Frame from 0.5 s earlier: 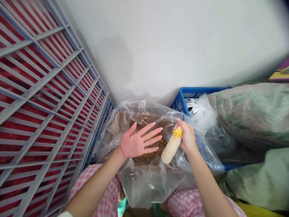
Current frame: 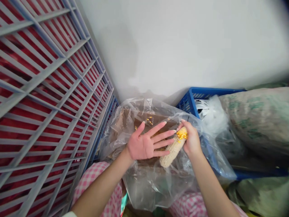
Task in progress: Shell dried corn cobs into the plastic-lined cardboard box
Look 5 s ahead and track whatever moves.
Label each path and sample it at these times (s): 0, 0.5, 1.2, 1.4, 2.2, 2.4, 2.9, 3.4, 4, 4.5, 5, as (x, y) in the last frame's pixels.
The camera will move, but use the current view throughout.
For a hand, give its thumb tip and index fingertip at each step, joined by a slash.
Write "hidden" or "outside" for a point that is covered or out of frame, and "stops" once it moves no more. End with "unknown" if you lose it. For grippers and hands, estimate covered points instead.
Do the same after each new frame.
mostly shelled pale corn cob: (174, 148) (169, 140) (164, 136) (165, 134) (163, 134) (163, 134) (164, 133) (163, 134) (162, 132) stops
left hand: (143, 122)/(164, 124) (163, 135)/(167, 147) (155, 136)/(161, 147) (156, 134)/(162, 144) (154, 132)/(159, 144) (154, 132)/(159, 144) (154, 132)/(161, 143) (154, 132)/(160, 143) (153, 131)/(157, 142) (153, 133)/(154, 138) (153, 131)/(152, 135)
right hand: (182, 121)/(181, 130) (185, 119)/(176, 125) (163, 128)/(166, 125) (169, 123)/(165, 127) (169, 122)/(165, 126) (167, 123)/(165, 126) (172, 120)/(165, 125) (169, 121)/(164, 126) (165, 122)/(166, 126) (168, 121)/(164, 127) (172, 120)/(166, 126)

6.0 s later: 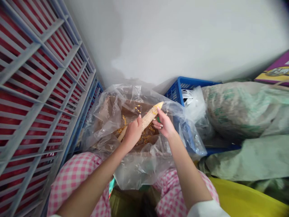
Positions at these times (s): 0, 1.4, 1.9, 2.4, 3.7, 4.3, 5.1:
small green-handled pick tool: (158, 119) hidden hidden (159, 117) hidden (165, 114) hidden
left hand: (140, 116)/(142, 124) (141, 118)/(146, 129) (142, 117)/(146, 128) (142, 118)/(147, 127) (150, 130)/(149, 134) (146, 118)/(152, 130) (146, 121)/(152, 130)
right hand: (157, 109)/(154, 113) (157, 107)/(155, 111) (159, 107)/(156, 112) (169, 104)/(152, 107) (160, 109)/(154, 104) (170, 102)/(157, 105) (153, 110)/(153, 106)

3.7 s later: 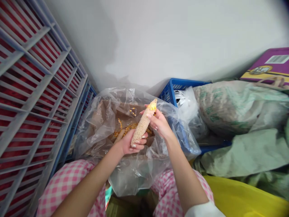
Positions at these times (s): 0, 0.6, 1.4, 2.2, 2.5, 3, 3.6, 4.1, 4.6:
mostly shelled pale corn cob: (143, 124) (144, 123) (144, 125) (145, 123) (145, 122) (144, 122) (144, 122) (144, 121) (146, 118)
small green-handled pick tool: hidden (157, 117) hidden (156, 120) (156, 121) (156, 119) (156, 119) (155, 114) (161, 110)
left hand: (143, 133)/(142, 137) (140, 121)/(146, 133) (139, 124)/(146, 133) (137, 122)/(143, 131) (136, 122)/(144, 129) (136, 121)/(143, 129) (136, 122)/(143, 131) (136, 122)/(144, 130) (136, 117)/(139, 128)
right hand: (151, 111)/(146, 107) (161, 105)/(149, 108) (144, 113)/(145, 108) (152, 116)/(148, 110) (152, 118)/(148, 110) (152, 114)/(147, 108) (152, 116)/(147, 109) (148, 118)/(145, 111) (155, 112)/(149, 113)

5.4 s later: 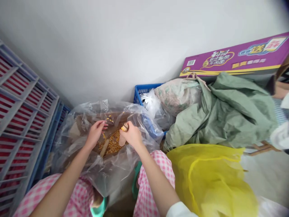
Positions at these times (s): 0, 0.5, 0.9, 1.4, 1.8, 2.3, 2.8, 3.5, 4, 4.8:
mostly shelled pale corn cob: (123, 135) (124, 128) (125, 127) (124, 126) (124, 125) (125, 126) (125, 128) (126, 135) (118, 136) (117, 137)
left hand: (106, 122)/(107, 122) (122, 138)/(122, 130) (125, 139)/(125, 133) (125, 139)/(125, 133) (125, 139)/(125, 134) (126, 138)/(125, 134) (126, 140)/(126, 137) (124, 134)/(127, 132) (117, 127)/(122, 129) (115, 126)/(121, 128)
right hand: (123, 131)/(127, 127) (123, 121)/(127, 120) (127, 118)/(128, 117) (127, 120)/(126, 116) (128, 119)/(126, 115) (128, 120)/(127, 115) (128, 121)/(126, 117) (125, 119)/(125, 121) (119, 121)/(121, 123) (119, 121)/(120, 122)

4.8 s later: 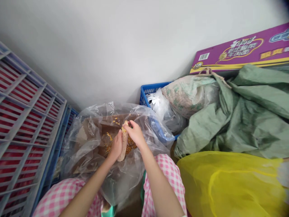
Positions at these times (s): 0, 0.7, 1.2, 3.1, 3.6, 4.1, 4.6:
mostly shelled pale corn cob: (123, 142) (124, 140) (126, 136) hidden hidden hidden hidden
small green-handled pick tool: hidden hidden hidden (139, 160) (132, 149) (127, 146) (128, 149)
left hand: (120, 131)/(127, 132) (121, 129)/(127, 134) (119, 129)/(120, 134) (135, 150)/(140, 156) (135, 150)/(134, 152) (129, 146)/(129, 146) (134, 151)/(133, 152)
right hand: (124, 125)/(126, 127) (124, 125)/(125, 126) (125, 125)/(127, 126) (144, 150)/(137, 145) outside outside outside/(199, 202)

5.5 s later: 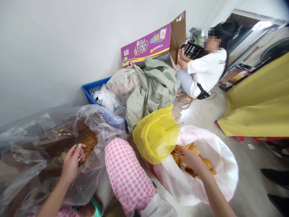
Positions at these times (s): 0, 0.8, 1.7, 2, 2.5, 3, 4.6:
full yellow ear of corn: (206, 176) (206, 176) (206, 176) (206, 176) (206, 176) (206, 176) (213, 168)
right hand: (180, 153)/(177, 150) (184, 147)/(179, 139) unknown

